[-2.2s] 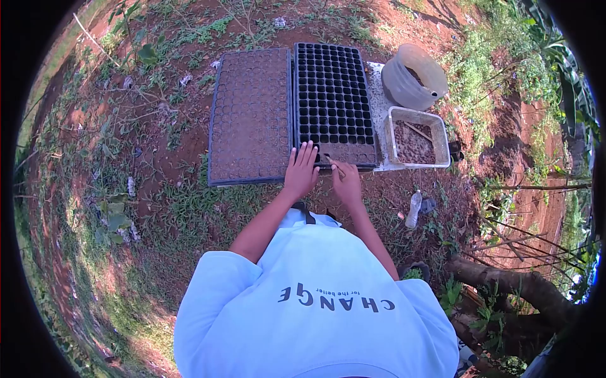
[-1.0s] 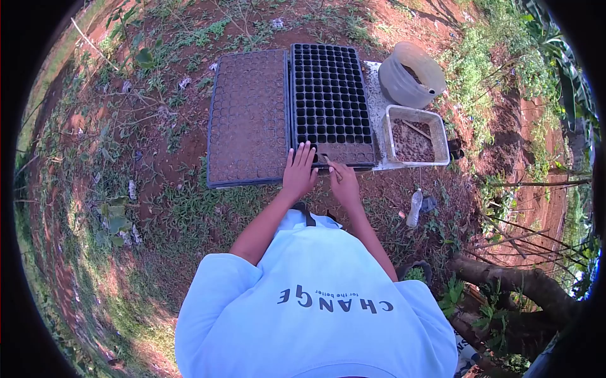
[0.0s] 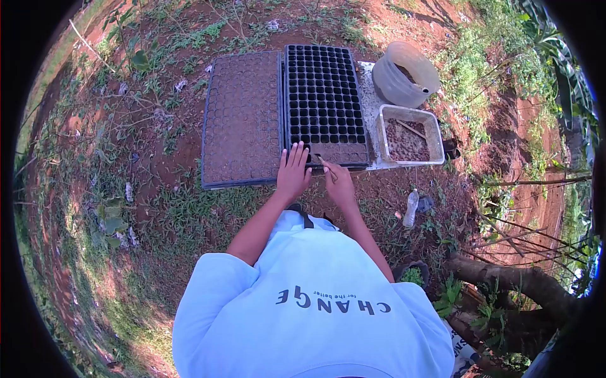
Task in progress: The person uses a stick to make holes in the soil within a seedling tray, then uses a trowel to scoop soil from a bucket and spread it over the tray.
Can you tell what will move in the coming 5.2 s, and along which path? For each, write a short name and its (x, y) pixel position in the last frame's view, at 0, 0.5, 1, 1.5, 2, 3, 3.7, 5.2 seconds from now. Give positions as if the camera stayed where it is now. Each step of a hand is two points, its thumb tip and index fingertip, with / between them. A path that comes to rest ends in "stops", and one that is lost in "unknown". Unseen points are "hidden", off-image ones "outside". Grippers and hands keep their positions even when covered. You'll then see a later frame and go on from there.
thin wooden stick: (328, 167) (327, 168) (327, 166) (326, 167) (327, 167) (351, 139) (357, 142) (357, 142)
right hand: (326, 169)/(325, 162) (325, 169)/(323, 161) (325, 169)/(324, 161) (325, 169)/(324, 161) (325, 170)/(324, 162) (348, 157)/(350, 141) (394, 184)/(400, 175) (417, 153)/(415, 144)

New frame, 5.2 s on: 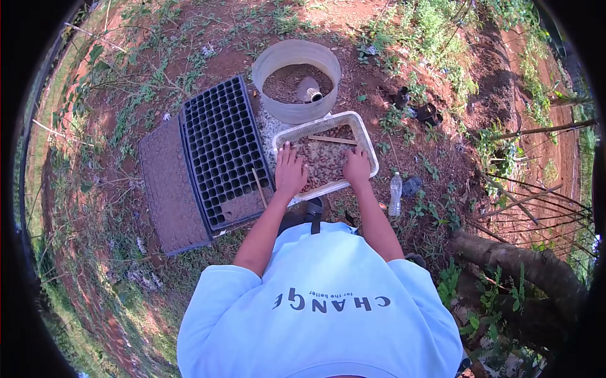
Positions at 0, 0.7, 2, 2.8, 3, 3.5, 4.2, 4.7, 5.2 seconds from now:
left hand: (305, 166)/(301, 157) (304, 168)/(300, 161) (302, 167)/(303, 163) (239, 209)/(241, 203) (223, 218)/(223, 210) (221, 219)/(210, 203) (223, 219)/(212, 203) (224, 218)/(213, 202) (229, 216)/(213, 201)
right hand: (347, 164)/(343, 154) (332, 178)/(333, 172) (334, 166)/(335, 162) (277, 197)/(277, 187) (261, 204)/(261, 196) (239, 208)/(239, 204) (235, 219)/(228, 214) (253, 209)/(250, 200) (264, 201)/(263, 192)

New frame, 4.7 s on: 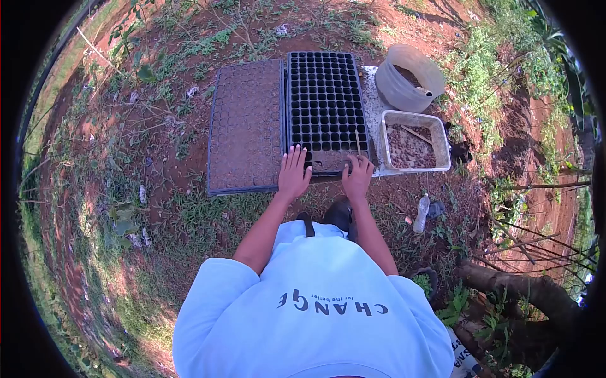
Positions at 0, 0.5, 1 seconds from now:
thin wooden stick: (359, 149) (357, 149) (332, 158)

